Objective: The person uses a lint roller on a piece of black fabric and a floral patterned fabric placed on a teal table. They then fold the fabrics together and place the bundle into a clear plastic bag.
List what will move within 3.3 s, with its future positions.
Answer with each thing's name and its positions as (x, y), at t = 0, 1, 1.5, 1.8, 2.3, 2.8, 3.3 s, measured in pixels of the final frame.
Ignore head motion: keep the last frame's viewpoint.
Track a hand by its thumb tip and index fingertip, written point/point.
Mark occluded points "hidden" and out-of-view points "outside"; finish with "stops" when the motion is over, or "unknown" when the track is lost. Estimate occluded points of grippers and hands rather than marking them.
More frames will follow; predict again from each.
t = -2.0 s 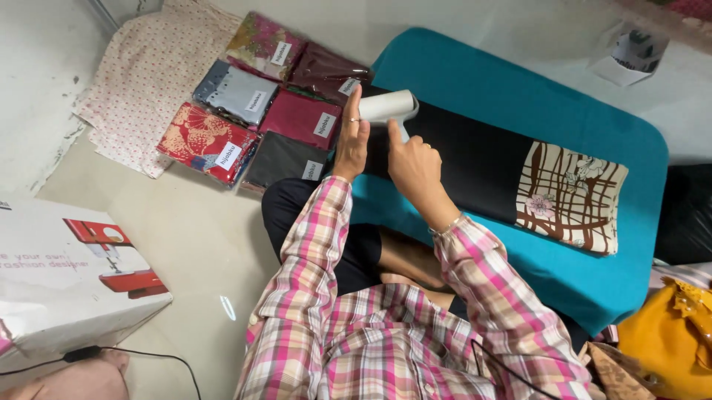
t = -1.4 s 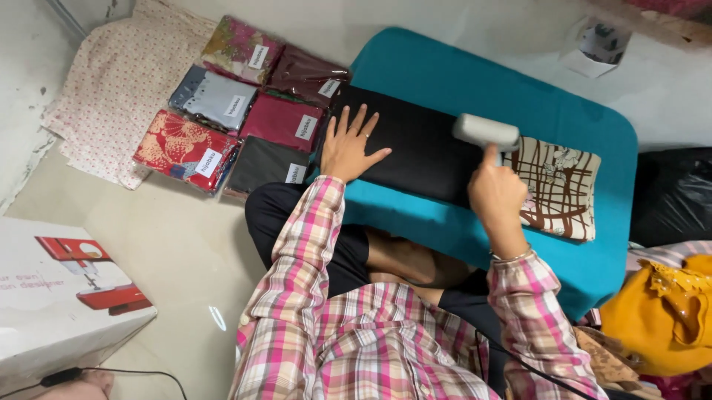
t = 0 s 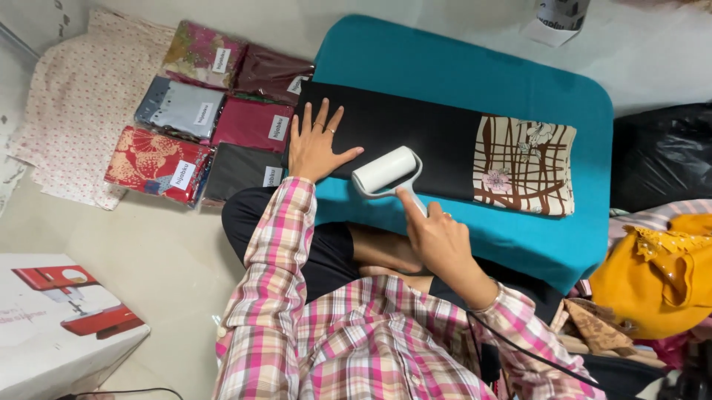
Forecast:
white lint roller: (389, 177) (577, 187) hidden hidden hidden hidden hidden
black and cream floral fabric: (436, 150) (436, 150) (436, 150) (436, 150) (419, 153) (422, 156) (431, 166)
left hand: (361, 152)/(340, 110) (363, 151)/(340, 109) (360, 148)/(340, 107) (358, 151)/(340, 111) (327, 102)/(325, 77) (312, 105)/(312, 91) (284, 159)/(290, 149)
right hand: (413, 219)/(399, 188) (593, 229)/(608, 206) unknown

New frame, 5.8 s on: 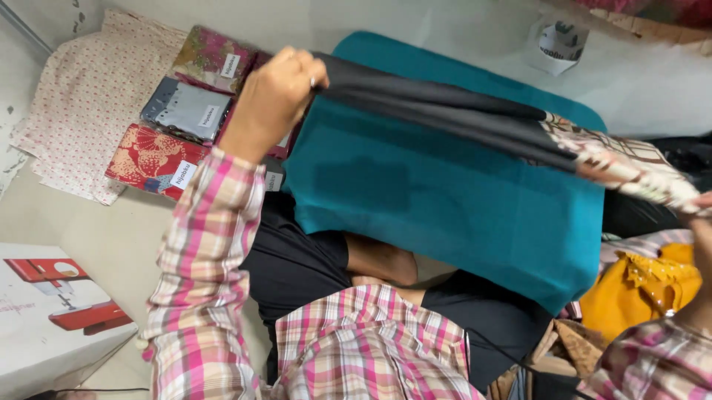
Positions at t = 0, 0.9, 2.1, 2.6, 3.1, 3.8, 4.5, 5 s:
black and cream floral fabric: (489, 122) (444, 187) (446, 188) (473, 206) (494, 124) (452, 192) stops
left hand: (312, 82)/(320, 83) (318, 180)/(315, 174) (308, 172)/(316, 168) (288, 112)/(299, 107) (300, 104)/(323, 100) (410, 170)/(413, 144) (358, 202)/(365, 184) (310, 162)/(323, 157)
right hand: (684, 210)/(692, 206) (510, 153)/(483, 129) (553, 274)/(563, 265) (706, 278)/(686, 279) (683, 235)/(690, 225) (438, 201)/(448, 170) (500, 259)/(503, 234) (540, 246)/(533, 234)

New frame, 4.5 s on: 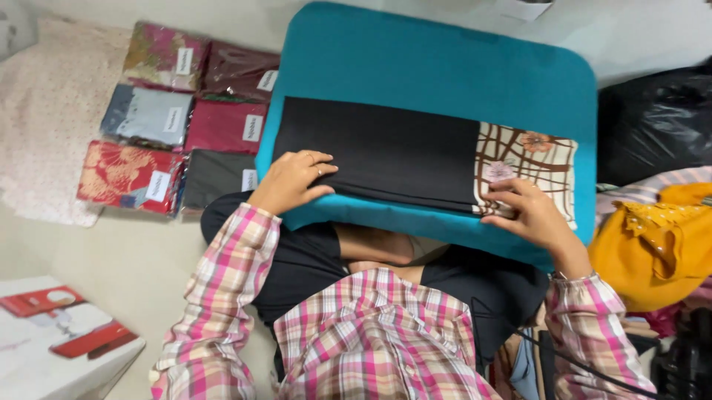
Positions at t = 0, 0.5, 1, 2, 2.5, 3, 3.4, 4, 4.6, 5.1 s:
black and cream floral fabric: (425, 159) (424, 157) (432, 115) (411, 116) (407, 122) (416, 116) (416, 116) (424, 107) (421, 110) (425, 151)
left hand: (330, 190)/(334, 169) (272, 157)/(285, 150) (280, 5)/outside (288, 100)/(281, 85) (288, 94)/(286, 78) (330, 126)/(335, 96) (306, 113)/(294, 88) (314, 24)/(296, 10) (288, 21)/(296, 2) (292, 167)/(297, 162)
right hand: (486, 223)/(485, 197) (526, 202)/(517, 190) (635, 65)/(634, 48) (500, 136)/(499, 111) (523, 143)/(532, 142) (523, 139)/(539, 112) (533, 133)/(552, 109) (537, 51)/(548, 56) (589, 56)/(592, 26) (571, 202)/(566, 194)

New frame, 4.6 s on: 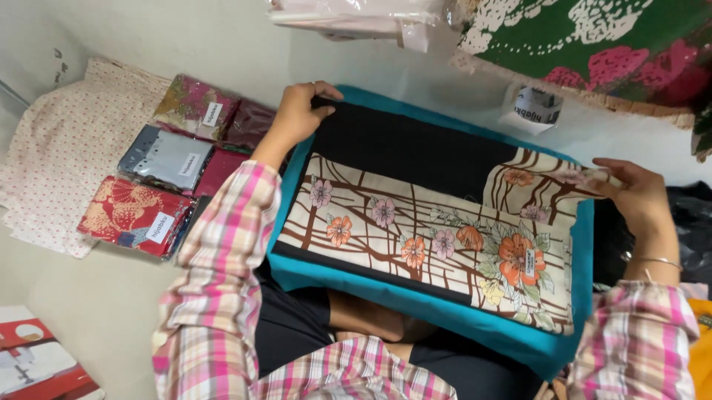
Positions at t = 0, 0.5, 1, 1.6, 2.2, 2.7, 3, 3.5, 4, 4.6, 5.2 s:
black and cream floral fabric: (436, 211) (434, 247) (434, 255) (432, 247) (425, 238) (424, 252) (355, 240) (355, 230) (352, 229) (349, 239) (347, 228)
left hand: (328, 113)/(338, 99) (303, 241)/(309, 237) (301, 249)/(302, 248) (391, 235)/(387, 209) (369, 233)/(351, 185) (450, 267)/(456, 241) (300, 196)/(325, 191) (311, 200)/(310, 182) (311, 203)/(304, 182) (307, 212)/(300, 184) (312, 209)/(291, 205)
right hand: (595, 187)/(599, 162) (569, 318)/(566, 309) (569, 333)/(567, 326) (417, 241)/(430, 227) (530, 283)/(571, 273) (525, 268)/(531, 248) (387, 266)/(391, 218) (415, 211)/(420, 190) (405, 196)/(415, 199) (374, 245)/(382, 211) (398, 215)/(415, 190)

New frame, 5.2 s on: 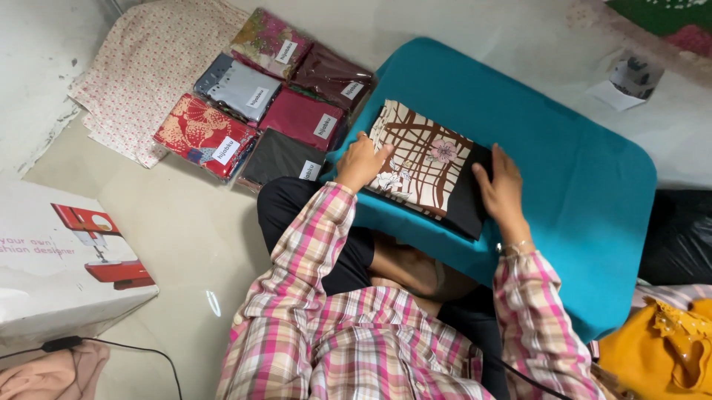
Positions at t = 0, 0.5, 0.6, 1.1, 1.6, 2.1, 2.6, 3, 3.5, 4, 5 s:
white lint roller: hidden hidden hidden hidden outside (461, 147) (508, 184) (513, 178) (513, 157) (485, 165) hidden
black and cream floral fabric: (425, 167) (494, 168) (489, 193) (493, 189) stops
left hand: (388, 148)/(366, 143) (474, 96)/(467, 75) (490, 165)/(498, 139) (458, 227)/(465, 192) (448, 243)/(435, 224) (441, 235)/(431, 225) (443, 239)/(452, 217) (450, 240)/(454, 218) (453, 261)/(462, 215) (425, 241)/(458, 219) (435, 228)/(475, 212)
right hand: (471, 168)/(491, 147) (538, 225)/(560, 192) (528, 250)/(543, 216) outside outside (468, 201)/(471, 165) (501, 233)/(515, 201) (504, 230)/(519, 196) (507, 209)/(520, 176) (481, 219)/(490, 182) outside

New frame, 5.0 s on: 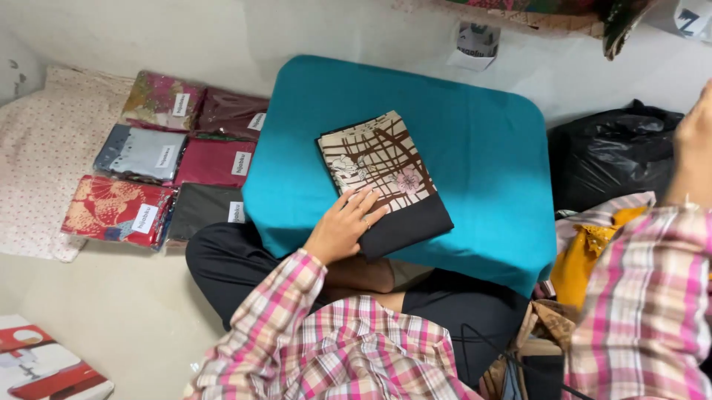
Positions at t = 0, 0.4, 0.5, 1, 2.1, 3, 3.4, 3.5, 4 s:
black and cream floral fabric: (384, 183) (384, 183) (384, 183) (373, 180) (367, 174) (358, 183) (371, 183) (376, 181) (434, 186)
left hand: (356, 230)/(383, 204) (356, 213)/(386, 196) (353, 211)/(386, 195) (359, 199)/(382, 189) (338, 186)/(314, 161) (359, 175)/(341, 147) (367, 169)/(355, 152) (377, 164)/(374, 137) (410, 211)/(412, 190)
right hand: (697, 99)/(704, 83) (664, 126)/(659, 119) (610, 147)/(627, 125) (421, 199)/(412, 178) (410, 170)/(418, 184) (372, 171)/(373, 147) (391, 171)/(395, 152) (408, 175)/(407, 147) (464, 219)/(467, 203)

